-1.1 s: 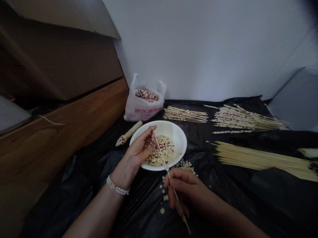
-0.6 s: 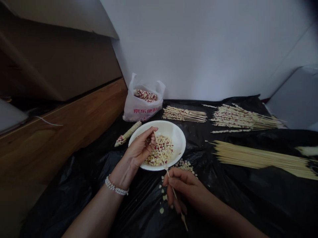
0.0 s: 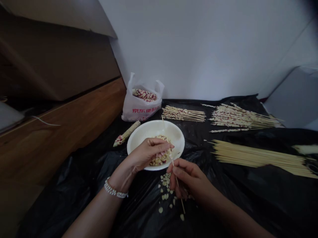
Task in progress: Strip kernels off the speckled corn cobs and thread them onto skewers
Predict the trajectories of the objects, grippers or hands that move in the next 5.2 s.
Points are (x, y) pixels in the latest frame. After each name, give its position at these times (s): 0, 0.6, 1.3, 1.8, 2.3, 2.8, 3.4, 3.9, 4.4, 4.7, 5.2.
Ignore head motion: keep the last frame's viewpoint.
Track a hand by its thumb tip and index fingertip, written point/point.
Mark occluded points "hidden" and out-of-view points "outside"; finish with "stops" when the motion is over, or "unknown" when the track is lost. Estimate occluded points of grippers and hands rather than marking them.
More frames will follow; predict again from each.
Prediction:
thin bamboo skewer: (173, 165) (172, 167) (168, 178) (168, 181) (169, 183) (170, 180) (168, 180) (168, 178) (172, 164) (172, 165) (171, 167)
left hand: (173, 147)/(172, 148) (158, 139)/(159, 129) (151, 131)/(148, 121) unknown
right hand: (170, 167)/(168, 173) (169, 168)/(166, 175) (164, 177)/(161, 185) (163, 179)/(161, 187) (165, 179)/(161, 186) (166, 176)/(162, 184) (164, 178)/(161, 186) (163, 177)/(161, 184) (169, 167)/(166, 173) (169, 166)/(166, 173) (168, 169)/(164, 175)

